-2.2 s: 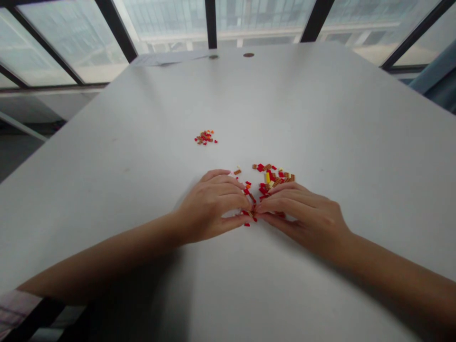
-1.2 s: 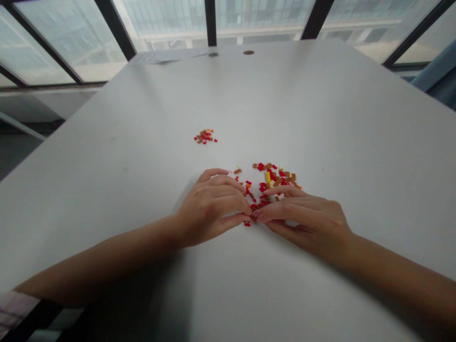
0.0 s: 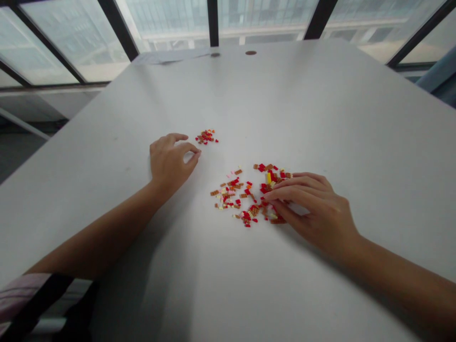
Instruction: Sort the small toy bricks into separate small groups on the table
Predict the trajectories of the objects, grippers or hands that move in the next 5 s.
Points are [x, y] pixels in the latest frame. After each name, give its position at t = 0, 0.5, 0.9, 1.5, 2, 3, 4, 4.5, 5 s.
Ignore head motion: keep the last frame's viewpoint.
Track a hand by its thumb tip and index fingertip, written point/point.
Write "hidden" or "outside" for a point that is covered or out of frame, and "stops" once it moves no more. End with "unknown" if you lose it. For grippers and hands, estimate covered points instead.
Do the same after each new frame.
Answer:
tiny tan brick: hidden hidden hidden [275, 194] [272, 193] [272, 191] [257, 202] [203, 151] hidden
left hand: [196, 152]/[196, 152] [197, 153]/[198, 148] [199, 154]/[200, 152] [200, 156]/[200, 152] [201, 158]/[201, 153] [204, 158]/[205, 157] [250, 201]/[253, 202] [200, 155]/[200, 150] [195, 153]/[194, 151]
right hand: [272, 197]/[267, 201] [273, 194]/[268, 195] [275, 195]/[270, 196] [282, 189]/[282, 191] [277, 192]/[274, 192] [279, 191]/[276, 192] [268, 206]/[259, 214] [282, 198]/[271, 202] [284, 195]/[273, 199]

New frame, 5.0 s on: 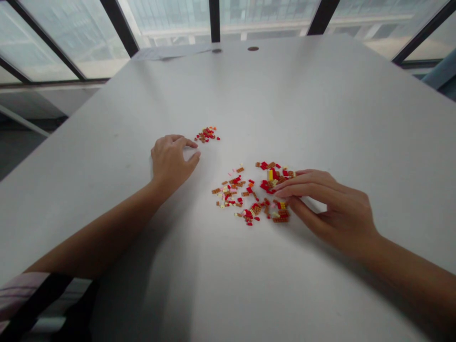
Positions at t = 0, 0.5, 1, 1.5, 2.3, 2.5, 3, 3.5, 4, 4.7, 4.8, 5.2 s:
left hand: [196, 151]/[195, 148] [198, 153]/[201, 145] [201, 156]/[204, 145] [202, 157]/[204, 146] stops
right hand: [288, 193]/[276, 198] [288, 188]/[279, 191] [290, 187]/[280, 189] [295, 191]/[283, 196] [282, 209]/[264, 208] [282, 207]/[266, 207] [278, 214]/[260, 209] [275, 219]/[264, 210] [272, 227]/[260, 214] [274, 200]/[261, 178] [276, 195]/[263, 172] [275, 196]/[260, 183]

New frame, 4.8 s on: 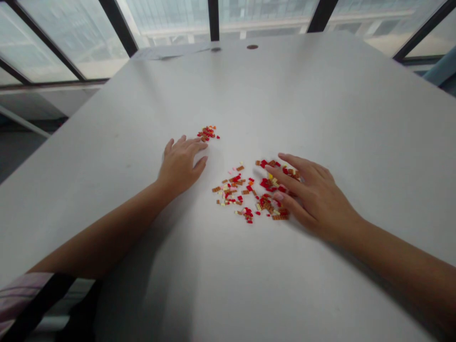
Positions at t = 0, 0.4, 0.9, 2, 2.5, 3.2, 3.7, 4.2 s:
right hand: [276, 193]/[264, 170] [276, 194]/[260, 181] [283, 184]/[271, 167] [304, 168]/[287, 163] [305, 167]/[283, 163] [299, 168]/[283, 167] [297, 170]/[288, 168] [297, 171]/[293, 171]

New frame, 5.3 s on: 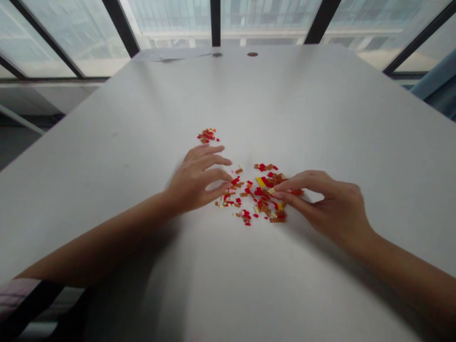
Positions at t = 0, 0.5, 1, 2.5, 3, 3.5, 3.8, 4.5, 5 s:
tiny cream brick: [271, 191] [252, 210] [227, 170] hidden hidden hidden hidden hidden hidden
left hand: [229, 181]/[228, 180] [254, 211]/[246, 209] [223, 169]/[221, 170] [204, 159]/[206, 145] unknown
right hand: [277, 190]/[275, 192] [260, 207]/[257, 211] [266, 201]/[260, 202] [297, 179]/[289, 180] [299, 182]/[290, 185] [300, 186]/[293, 186] [299, 184]/[291, 183] [284, 190]/[275, 192] [287, 188]/[280, 192]

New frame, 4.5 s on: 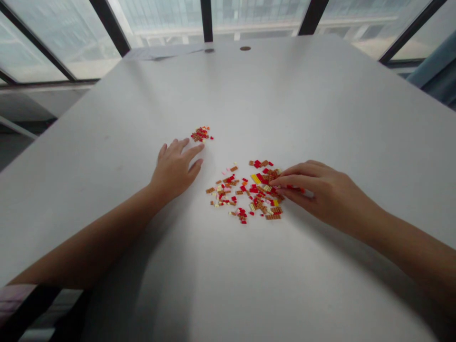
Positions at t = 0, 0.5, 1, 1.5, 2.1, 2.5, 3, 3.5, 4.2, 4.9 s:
tiny cream brick: hidden hidden hidden hidden [276, 183] [251, 208] [208, 160] [195, 152] hidden hidden
left hand: [199, 160]/[201, 145] [199, 160]/[201, 146] [199, 160]/[201, 146] [199, 160]/[201, 146] [206, 163]/[210, 156] [249, 207]/[248, 204] [205, 161]/[204, 160] [192, 151]/[191, 150] [196, 154]/[196, 142] [204, 163]/[203, 153]
right hand: [279, 187]/[270, 190] [282, 185]/[275, 189] [290, 177]/[280, 181] [285, 183]/[279, 187] [281, 186]/[278, 187] [257, 204]/[257, 209] [278, 185]/[272, 184] [278, 187]/[272, 185] [276, 191]/[269, 191] [272, 204]/[261, 206]

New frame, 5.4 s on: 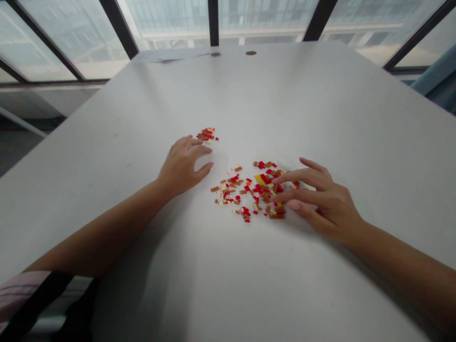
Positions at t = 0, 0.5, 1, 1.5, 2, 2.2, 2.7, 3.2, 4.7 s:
large pile of mixed toy bricks: [259, 190] [259, 191] [259, 191] [259, 191] [258, 191] [259, 191] [258, 190] [256, 189] [267, 199]
left hand: [210, 163]/[210, 152] [210, 163]/[210, 153] [210, 162]/[210, 152] [210, 163]/[210, 152] [211, 163]/[210, 153] [210, 163]/[210, 154] [210, 163]/[210, 153] [210, 163]/[211, 154] [217, 178]/[224, 167]
right hand: [285, 202]/[271, 203] [291, 197]/[280, 206] [296, 188]/[279, 200] [290, 189]/[272, 197] [289, 184]/[276, 193] [286, 186]/[275, 194] [277, 197]/[264, 194] [269, 218]/[252, 194] [306, 175]/[275, 162]

